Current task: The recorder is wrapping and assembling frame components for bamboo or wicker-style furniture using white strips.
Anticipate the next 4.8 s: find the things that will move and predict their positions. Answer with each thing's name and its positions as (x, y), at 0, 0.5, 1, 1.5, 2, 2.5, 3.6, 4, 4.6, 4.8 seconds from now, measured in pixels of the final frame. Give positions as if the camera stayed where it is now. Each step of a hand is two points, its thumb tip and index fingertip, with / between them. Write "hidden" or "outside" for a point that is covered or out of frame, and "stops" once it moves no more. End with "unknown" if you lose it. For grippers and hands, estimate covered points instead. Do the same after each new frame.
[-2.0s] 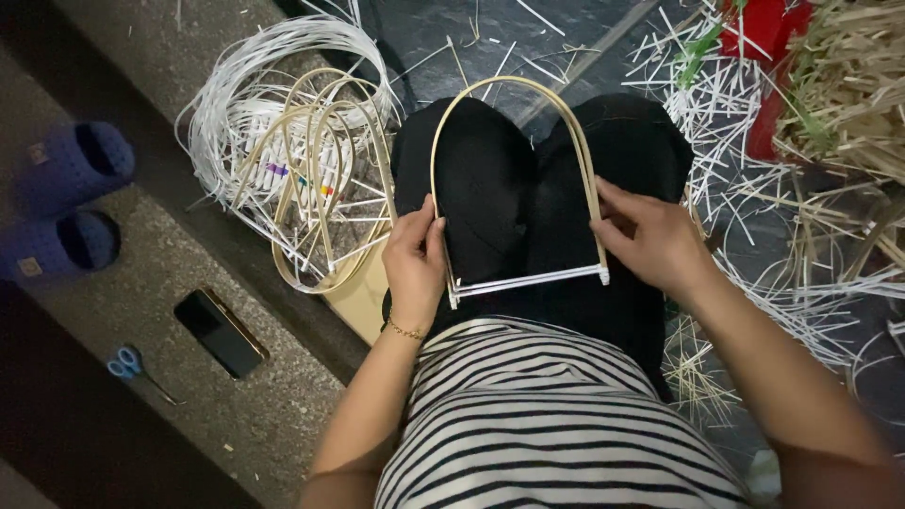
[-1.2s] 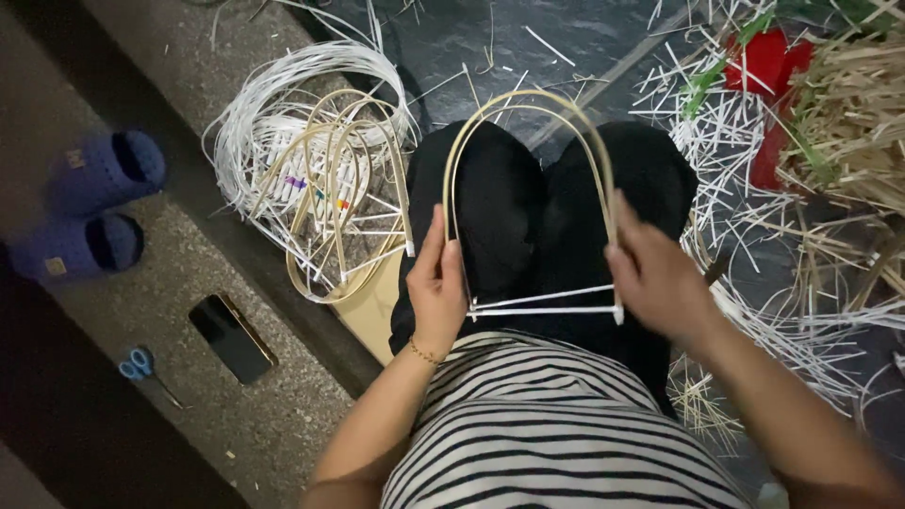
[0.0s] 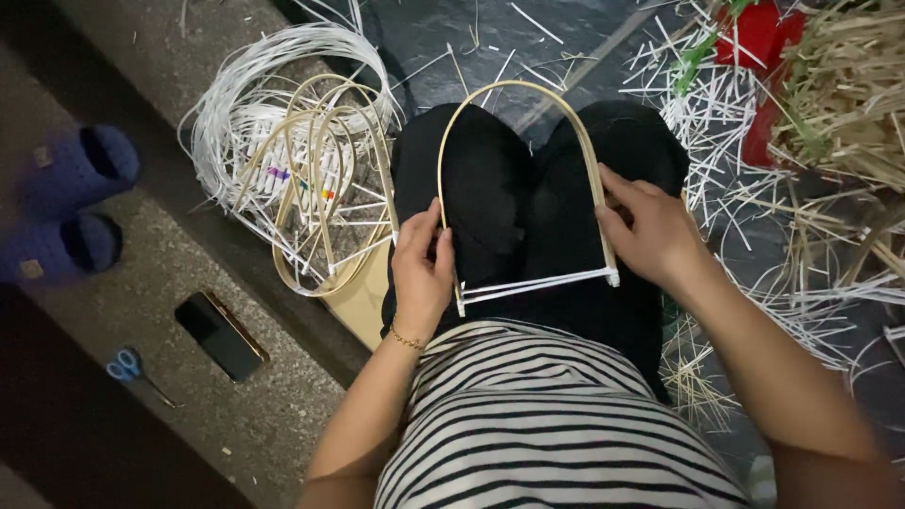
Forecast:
bamboo arch frames with white crossbars: (523, 195) (522, 192) (518, 189) (519, 189) (518, 185) (510, 187) (605, 198) (567, 197) (549, 204) (552, 200)
left hand: (447, 234)/(439, 201) (445, 226)/(438, 197) (443, 226)/(435, 199) (444, 223)/(437, 197) (437, 219)/(430, 193) (436, 214)/(436, 193) (509, 191)/(513, 170) (482, 197)/(491, 168) (484, 202)/(483, 157) (482, 197)/(488, 159)
right hand: (601, 212)/(601, 165) (601, 213)/(601, 165) (597, 215)/(595, 162) (600, 218)/(600, 164) (594, 225)/(599, 178) (586, 238)/(585, 200) (660, 231)/(671, 206) (634, 229)/(634, 205) (602, 223)/(592, 217) (598, 222)/(596, 219)

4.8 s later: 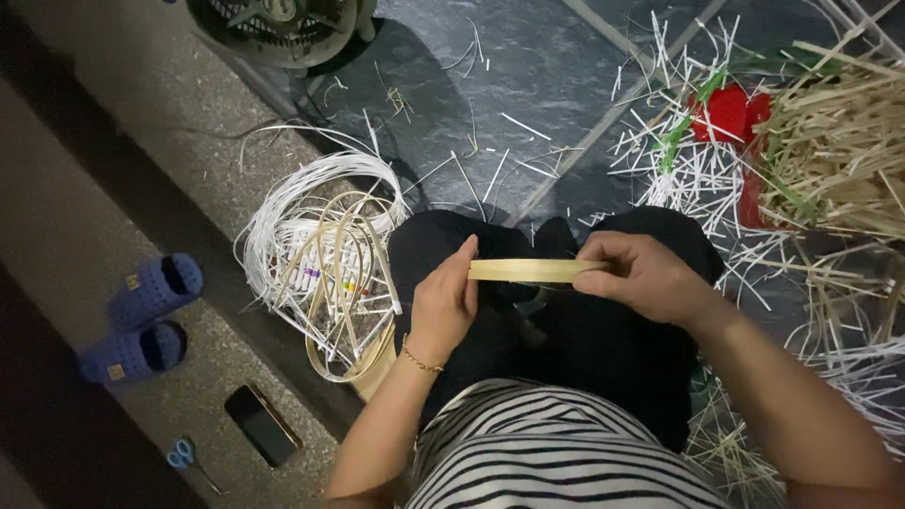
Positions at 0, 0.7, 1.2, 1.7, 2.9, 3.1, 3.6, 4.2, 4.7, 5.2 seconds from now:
bamboo arch frames with white crossbars: (534, 270) (534, 266) (530, 279) (520, 270) (516, 284) (540, 266) (563, 275) (540, 275) (555, 270) (552, 270)
white binding strip: hidden hidden hidden hidden hidden hidden (538, 207) (528, 249) (565, 212) (566, 311)
left hand: (474, 273)/(473, 242) (507, 262)/(506, 273) (516, 302)/(522, 267) (489, 290)/(493, 267) (452, 298)/(455, 281) (491, 287)/(495, 261) (536, 292)/(540, 261) (527, 294)/(529, 260) (523, 287)/(525, 257) (525, 287)/(521, 251)
right hand: (578, 286)/(578, 282) (575, 277)/(569, 265) (566, 291)/(554, 278) (550, 289)/(548, 275) (709, 238)/(711, 236) (693, 144)/(697, 139) (566, 201)/(568, 189) (549, 261)/(538, 250) outside (585, 341)/(592, 341)

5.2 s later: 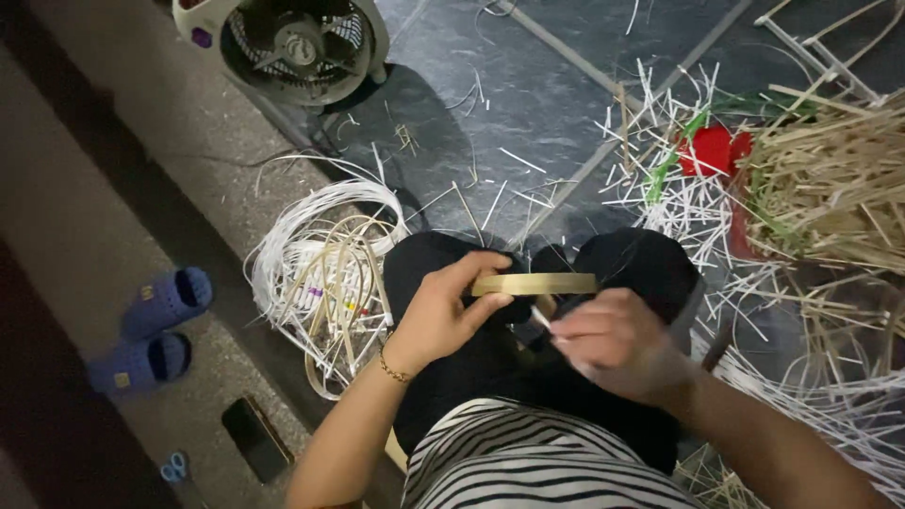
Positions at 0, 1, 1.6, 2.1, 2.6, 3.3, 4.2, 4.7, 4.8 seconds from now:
white binding strip: (546, 322) (519, 223) (515, 302) (513, 295) (546, 361) (498, 265) (569, 254) (568, 250) (563, 245)
left hand: (508, 300)/(505, 266) (509, 312)/(515, 285) (514, 307)/(521, 292) (512, 296)/(516, 279) (516, 303)/(520, 282) (511, 319)/(520, 287) (516, 324)/(521, 299) (516, 323)/(526, 294) (515, 320)/(525, 291)
right hand: (565, 351)/(570, 351) (510, 245)/(530, 248) (544, 293)/(545, 285) (528, 303)/(525, 284) (529, 349)/(533, 343) (521, 244)/(530, 251) (530, 259)/(540, 264) (511, 264)/(531, 271) (519, 242)/(528, 244)

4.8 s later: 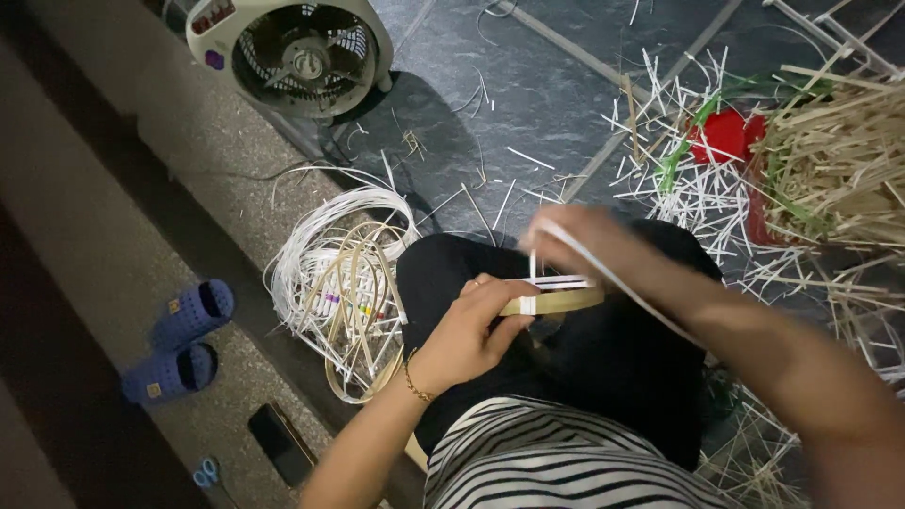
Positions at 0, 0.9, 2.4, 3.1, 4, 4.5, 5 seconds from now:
bamboo arch frames with white crossbars: (550, 300) (548, 308) (550, 307) (514, 282) (558, 311) (556, 311) (554, 297)
white binding strip: (573, 245) (586, 264) (571, 220) (604, 235) (541, 324) (494, 242) (554, 308)
left hand: (528, 323)/(535, 293) (535, 332)/(534, 305) (538, 326)/(543, 294) (472, 278)/(477, 267) (536, 333)/(529, 297) (521, 322)/(524, 293) (541, 310)/(542, 292)
right hand: (527, 244)/(537, 245) (535, 270)/(548, 275) (530, 270)/(542, 279) (608, 226)/(612, 220) (519, 274)/(525, 272) (496, 262)/(511, 266) (537, 348)/(524, 339)

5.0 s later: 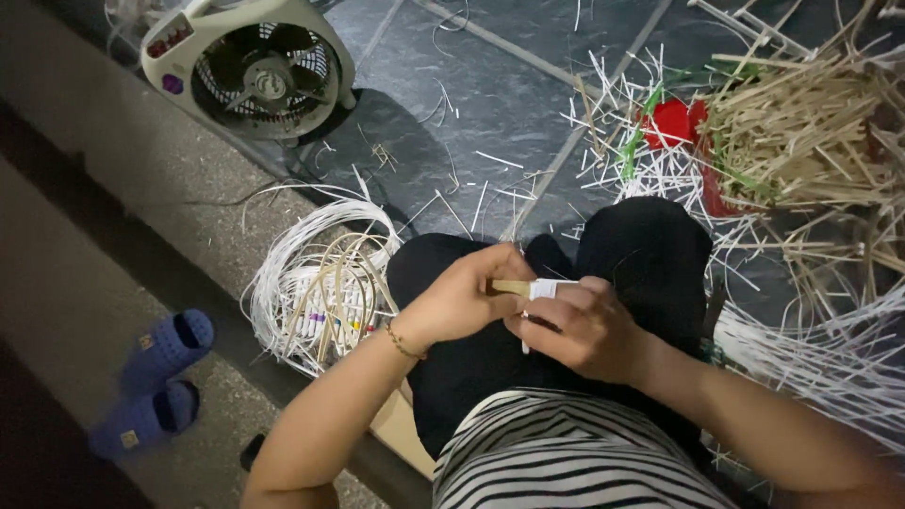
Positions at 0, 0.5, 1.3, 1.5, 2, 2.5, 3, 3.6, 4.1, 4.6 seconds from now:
bamboo arch frames with white crossbars: (537, 288) (551, 299) (544, 290) (549, 290) (548, 298) (532, 306) (529, 308) (529, 283) (537, 285) (532, 293)
white binding strip: (539, 297) (594, 257) (542, 316) (547, 320) (610, 301) (547, 271) (542, 275) (522, 253) (534, 336) (575, 248)
left hand: (526, 301)/(526, 285) (540, 324)/(537, 294) (524, 303)/(540, 272) (530, 305)/(544, 272) (547, 320)/(536, 288) (547, 328)/(514, 294) (550, 325)/(514, 292) (543, 283)/(515, 260) (535, 278)/(523, 257) (538, 327)/(525, 312)
right hand: (527, 337)/(514, 329) (575, 269)/(571, 272) (584, 293)/(573, 283) (559, 336)/(549, 328) (663, 176)/(655, 169) (537, 284)/(532, 275) (531, 294)/(532, 289) (545, 326)/(530, 319) (540, 329)/(527, 322) (559, 260)/(551, 262)

